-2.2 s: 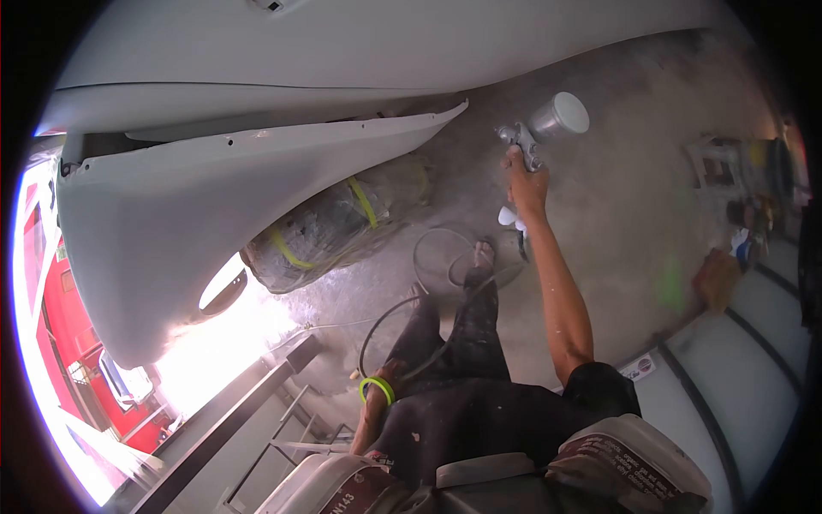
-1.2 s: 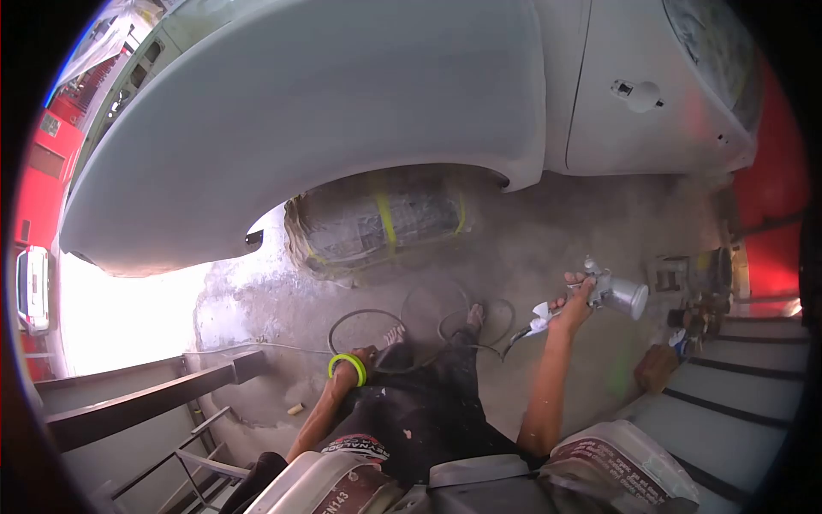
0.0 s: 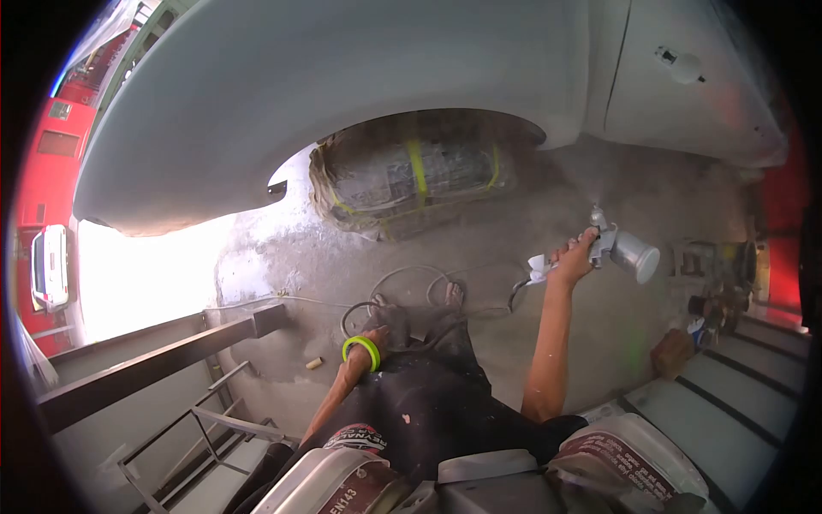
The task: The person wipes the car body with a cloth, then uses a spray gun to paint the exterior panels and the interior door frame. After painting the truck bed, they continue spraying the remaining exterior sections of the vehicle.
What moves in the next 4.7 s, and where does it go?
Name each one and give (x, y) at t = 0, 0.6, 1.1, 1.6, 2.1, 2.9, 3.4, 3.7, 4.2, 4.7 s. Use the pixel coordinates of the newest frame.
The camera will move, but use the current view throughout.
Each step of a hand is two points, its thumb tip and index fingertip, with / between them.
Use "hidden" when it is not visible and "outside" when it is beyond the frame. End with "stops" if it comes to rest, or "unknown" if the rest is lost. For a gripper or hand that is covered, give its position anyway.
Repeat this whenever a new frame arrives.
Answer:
silver spray gun with paint cup: (609, 244) (326, 238) (286, 245) (338, 215) (528, 186) (533, 214) (273, 259) (243, 264) (600, 150) hidden
long dark air hose: (396, 350) (313, 320) (310, 365) (316, 354) (337, 352) (338, 362) (304, 359) (286, 360) (279, 333) (264, 355)
left hand: (385, 349)/(387, 332) (310, 346)/(310, 330) (307, 368)/(305, 358) (313, 361)/(311, 347) (338, 356)/(333, 344) (332, 369)/(330, 358) (288, 364)/(286, 351) (275, 360)/(277, 346) (280, 342)/(285, 323) (259, 357)/(272, 343)
right hand: (592, 226)/(578, 237) (315, 242)/(323, 235) (294, 252)/(295, 244) (328, 229)/(334, 210) (506, 172)/(505, 177) (520, 201)/(505, 207) (262, 271)/(272, 265) (234, 284)/(247, 278) (546, 139)/(535, 172) unknown

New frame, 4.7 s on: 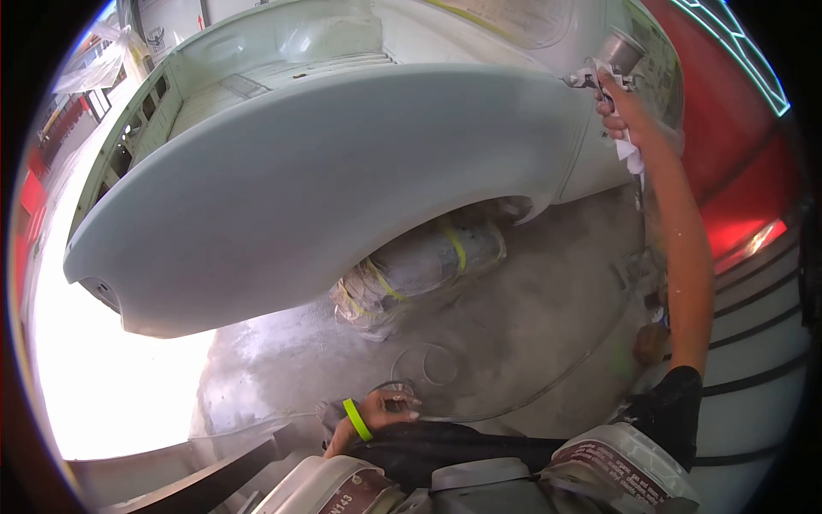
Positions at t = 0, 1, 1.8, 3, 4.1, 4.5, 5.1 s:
silver spray gun with paint cup: (605, 73) (33, 251) (424, 4) (132, 241) (459, 197) (501, 211) (376, 247)
long dark air hose: (416, 418) (250, 436) (330, 408) (288, 408) (331, 377) (315, 397) (280, 421)
left hand: (415, 419)/(418, 405) (247, 451)/(252, 427) (319, 428)/(325, 404) (283, 418)/(283, 406) (324, 413)/(332, 405) (312, 393)/(315, 385) (278, 422)/(280, 412)

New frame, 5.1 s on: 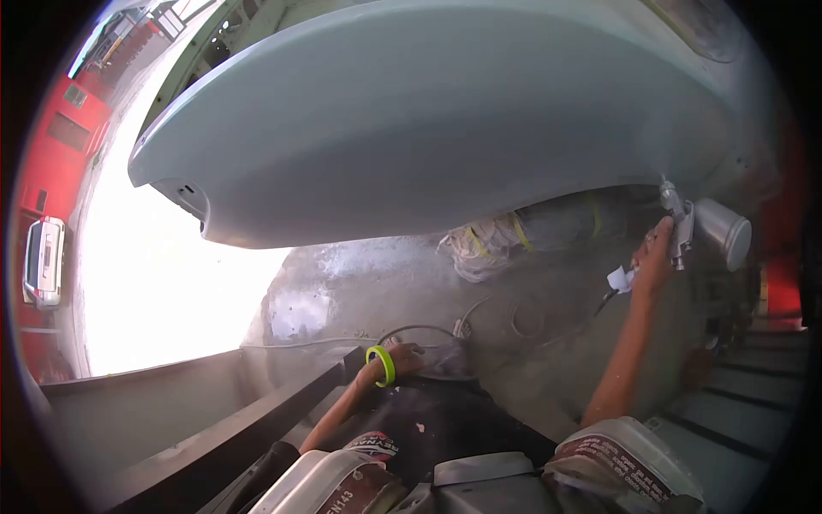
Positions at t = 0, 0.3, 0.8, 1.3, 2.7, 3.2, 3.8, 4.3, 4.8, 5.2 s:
silver spray gun with paint cup: (686, 224) (474, 263) (251, 316) (619, 287) (425, 285) (277, 289) (646, 277) (706, 252) (595, 281) (349, 300)
long dark air hose: (425, 368) (394, 354) (375, 359) (442, 339) (435, 393) (414, 418) (477, 392) (521, 368) (471, 396) (423, 411)
left hand: (427, 370)/(424, 356) (390, 392)/(394, 379) (385, 386)/(390, 376) (435, 378)/(432, 366) (437, 411)/(427, 396) (405, 421)/(399, 410) (475, 392)/(465, 376) (527, 372)/(516, 361) (463, 399)/(472, 389) (419, 414)/(412, 403)
right hand: (677, 220)/(663, 234) (408, 285)/(420, 274) (244, 346)/(250, 328) (584, 288)/(588, 274) (394, 304)/(401, 297) (271, 311)/(286, 312) (623, 274)/(618, 277) (693, 247)/(689, 249) (572, 280)/(573, 281) (332, 316)/(335, 306)

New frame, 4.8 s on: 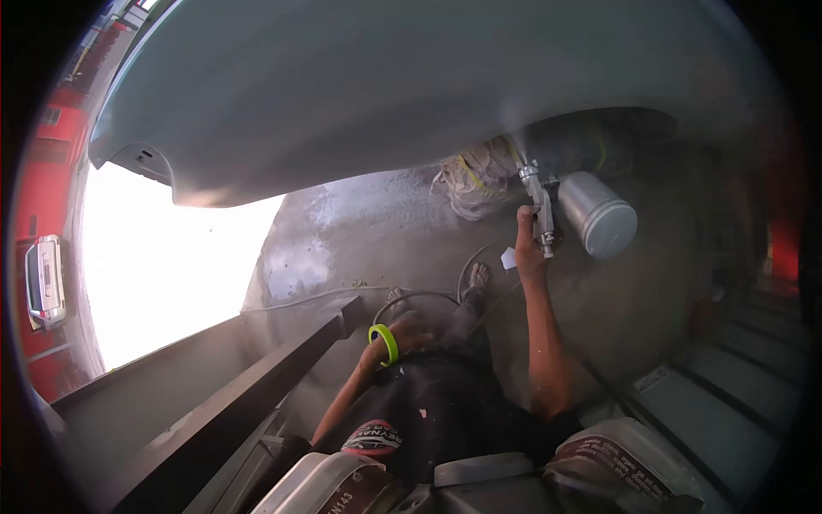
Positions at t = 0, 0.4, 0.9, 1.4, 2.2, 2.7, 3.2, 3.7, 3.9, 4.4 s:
silver spray gun with paint cup: (552, 209) (282, 238) (329, 222) (519, 234) (287, 253) (400, 256) (453, 276) (302, 285) (365, 268) (447, 261)
long dark air hose: (430, 342) (383, 356) (398, 362) (407, 362) (390, 380) (396, 386) (392, 390) (380, 389) (382, 383) (383, 357)
left hand: (422, 344)/(431, 333) (375, 358)/(374, 347) (392, 365)/(386, 357) (399, 369)/(390, 357) (388, 385)/(379, 376) (391, 391)/(382, 380) (388, 394)/(378, 380) (387, 392)/(378, 381) (385, 384)/(379, 377) (383, 362)/(379, 350)
right hand: (521, 207)/(525, 210) (267, 255)/(272, 245) (310, 242)/(318, 237) (485, 227)/(483, 238) (282, 270)/(286, 265) (378, 262)/(384, 266) (425, 270)/(427, 274) (305, 298)/(305, 289) (344, 280)/(349, 274) (422, 253)/(421, 261)

